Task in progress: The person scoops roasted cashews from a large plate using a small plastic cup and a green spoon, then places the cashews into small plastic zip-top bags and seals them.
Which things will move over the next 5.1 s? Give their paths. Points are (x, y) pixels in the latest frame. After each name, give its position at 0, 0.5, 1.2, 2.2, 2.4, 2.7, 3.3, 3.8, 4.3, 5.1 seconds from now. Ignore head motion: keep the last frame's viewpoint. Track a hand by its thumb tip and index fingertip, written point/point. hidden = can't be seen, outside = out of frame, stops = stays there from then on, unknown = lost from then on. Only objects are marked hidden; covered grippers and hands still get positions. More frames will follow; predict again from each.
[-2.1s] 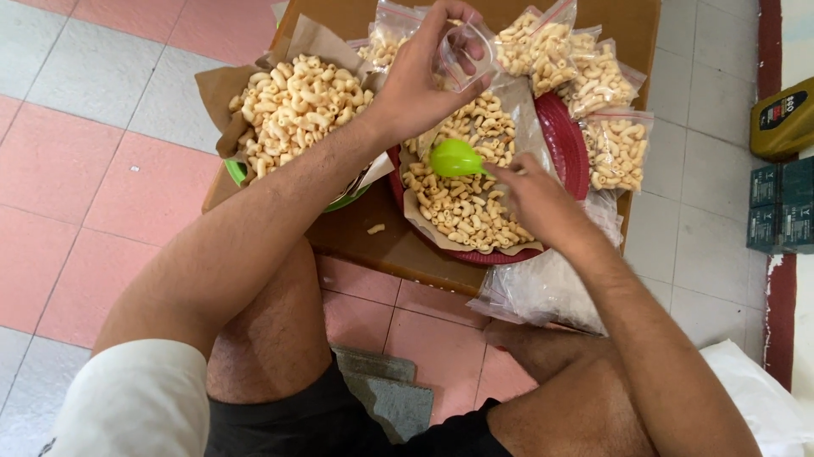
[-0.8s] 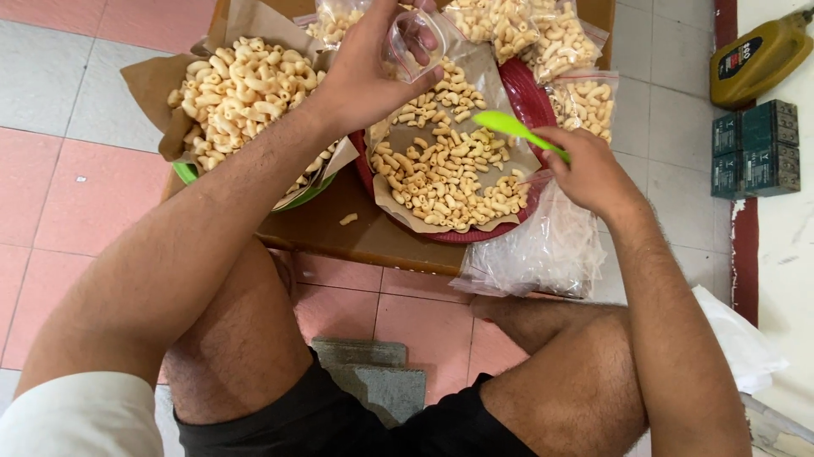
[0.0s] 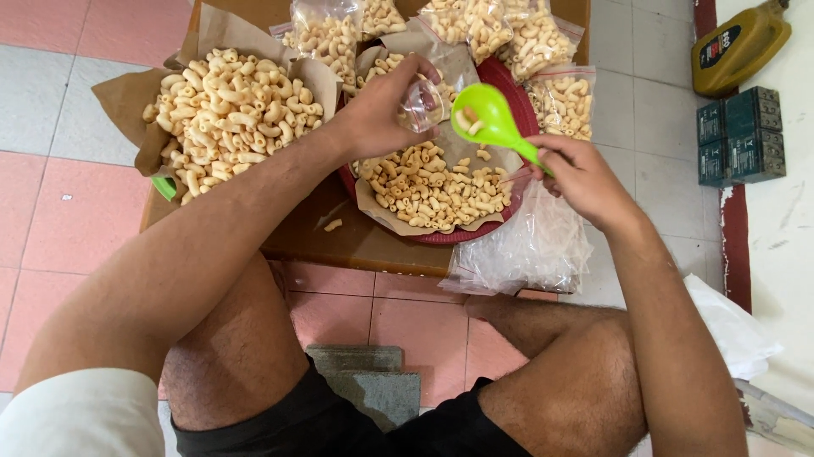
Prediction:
green plastic spoon: (501, 129) (520, 95) (467, 159) (521, 126) (471, 164) (448, 176) (496, 108) (524, 115) (438, 152) (470, 89)
small clear zip-top bag: (424, 107) (424, 107) (417, 97) (422, 99) (421, 98) (421, 96) (423, 109) (418, 93) (403, 72) (421, 95)
left hand: (431, 139)/(435, 86) (443, 135)/(441, 87) (436, 124)/(431, 74) (439, 128)/(433, 78) (439, 126)/(434, 76) (440, 125)/(436, 75) (434, 142)/(434, 88) (436, 118)/(437, 68) (432, 86)/(425, 36) (436, 129)/(433, 65)
right hand: (542, 155)/(518, 143) (553, 135)/(539, 100) (506, 173)/(485, 157) (553, 153)/(538, 125) (511, 182)/(490, 163) (483, 186)/(462, 174) (534, 151)/(521, 112) (557, 146)/(543, 115) (471, 167)/(450, 149) (519, 137)/(501, 101)

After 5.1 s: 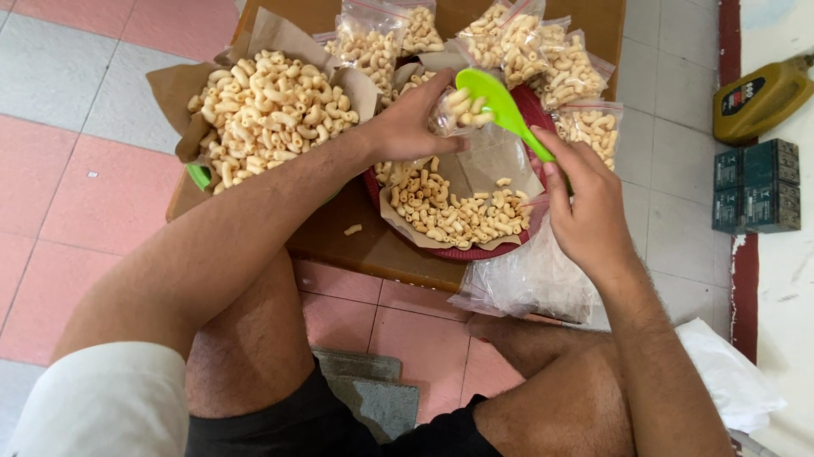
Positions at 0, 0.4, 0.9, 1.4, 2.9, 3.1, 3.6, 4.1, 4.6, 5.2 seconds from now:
green plastic spoon: (506, 114) (523, 115) (435, 101) (434, 113) (501, 168) (498, 199) (518, 164) (522, 163) (544, 139) (560, 121)
small clear zip-top bag: (455, 114) (443, 77) (411, 35) (417, 46) (431, 71) (436, 77) (460, 95) (461, 108) (445, 123) (453, 119)
left hand: (466, 149)/(470, 87) (467, 100)/(466, 47) (445, 45)/outside (448, 56)/(429, 7) (459, 86)/(449, 51) (463, 94)/(452, 59) (484, 116)/(485, 62) (482, 127)/(486, 78) (457, 151)/(461, 107) (468, 145)/(470, 101)
right hand: (549, 164)/(535, 128) (551, 157)/(541, 117) (467, 148)/(449, 103) (475, 163)/(444, 115) (554, 196)/(518, 166) (549, 213)/(518, 198) (555, 190)/(536, 162) (546, 186)/(535, 171) (579, 169)/(560, 151) (581, 162)/(576, 128)

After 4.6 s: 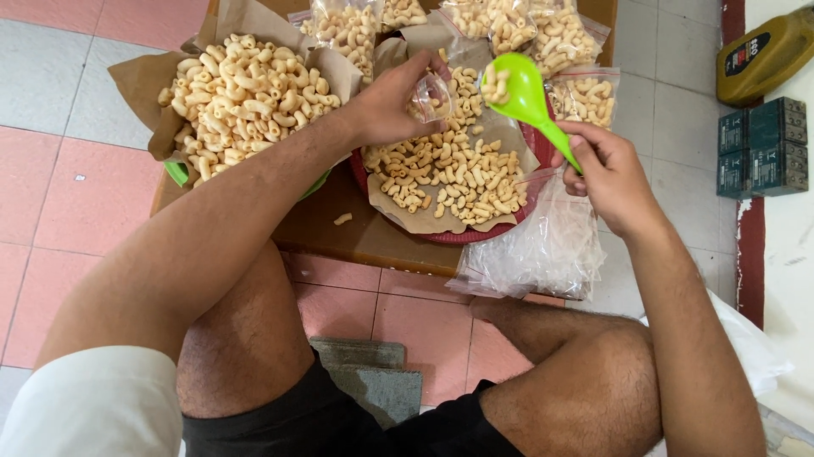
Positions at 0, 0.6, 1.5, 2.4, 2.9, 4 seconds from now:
green plastic spoon: (534, 112) (556, 92) (523, 109) (530, 127) (492, 136) (542, 149)
small clear zip-top bag: (430, 100) (437, 96) (431, 95) (439, 81) (438, 81) (444, 85)
left hand: (444, 130)/(446, 83) (454, 123)/(453, 75) (445, 126)/(448, 75) (464, 108)/(459, 57) (448, 111)/(453, 56) (469, 106)/(477, 49)
right hand: (572, 141)/(552, 123) (575, 134)/(568, 98) (563, 143)/(543, 122) (554, 163)/(546, 134) (539, 159)/(518, 144) (580, 164)/(581, 144)

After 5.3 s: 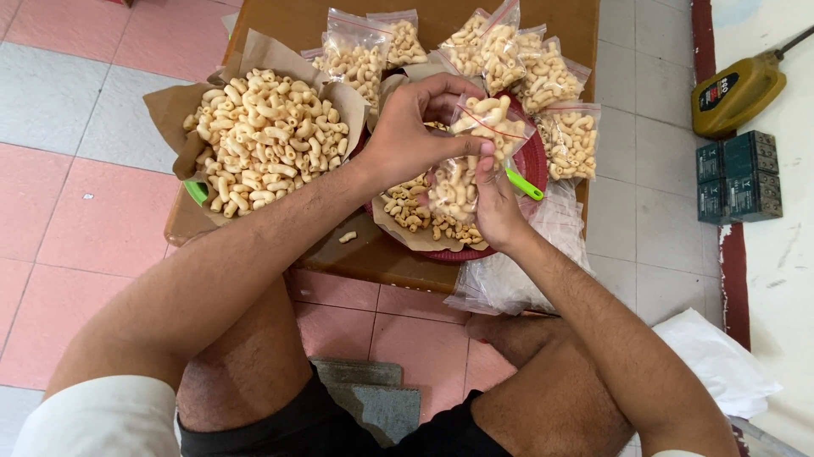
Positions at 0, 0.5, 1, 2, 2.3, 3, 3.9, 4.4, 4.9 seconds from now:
left hand: (493, 147)/(484, 100) (472, 149)/(466, 104) (463, 157)/(459, 136) (459, 186)/(451, 134) (451, 204)/(446, 121) (468, 165)/(464, 146) (469, 136)/(454, 148) (471, 118)/(461, 128) (470, 130)/(464, 115)
right hand: (487, 156)/(447, 154) (471, 155)/(459, 143) (479, 149)/(459, 151) (450, 208)/(458, 162) (449, 217)/(460, 163) (472, 157)/(468, 159) (482, 133)/(478, 147) (496, 131)/(490, 138) (483, 130)/(485, 125)

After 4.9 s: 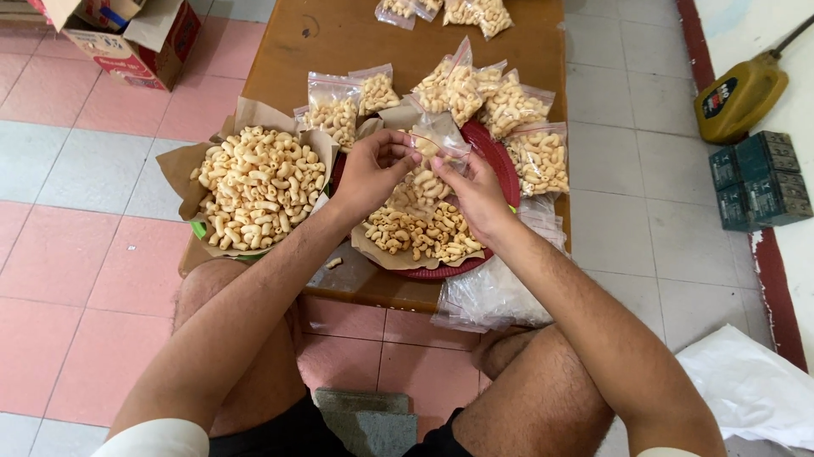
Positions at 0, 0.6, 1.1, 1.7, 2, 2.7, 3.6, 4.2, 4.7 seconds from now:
small clear zip-top bag: (427, 170) (426, 172) (427, 169) (428, 167) (427, 169) (428, 185) (428, 187) (438, 185) (425, 160)
left hand: (420, 157)/(415, 144) (425, 154)/(422, 148) (426, 148)/(424, 151) (416, 142)/(413, 139) (422, 152)/(417, 147) (434, 168)/(434, 165) (431, 168)/(429, 164) (441, 169)/(441, 163) (408, 141)/(407, 137)
right hand: (431, 155)/(437, 152) (432, 151)/(430, 147) (442, 149)/(438, 153) (451, 147)/(451, 142) (440, 153)/(449, 138) (436, 171)/(439, 168) (444, 169)/(443, 160) (445, 168)/(448, 167) (476, 165)/(476, 161)

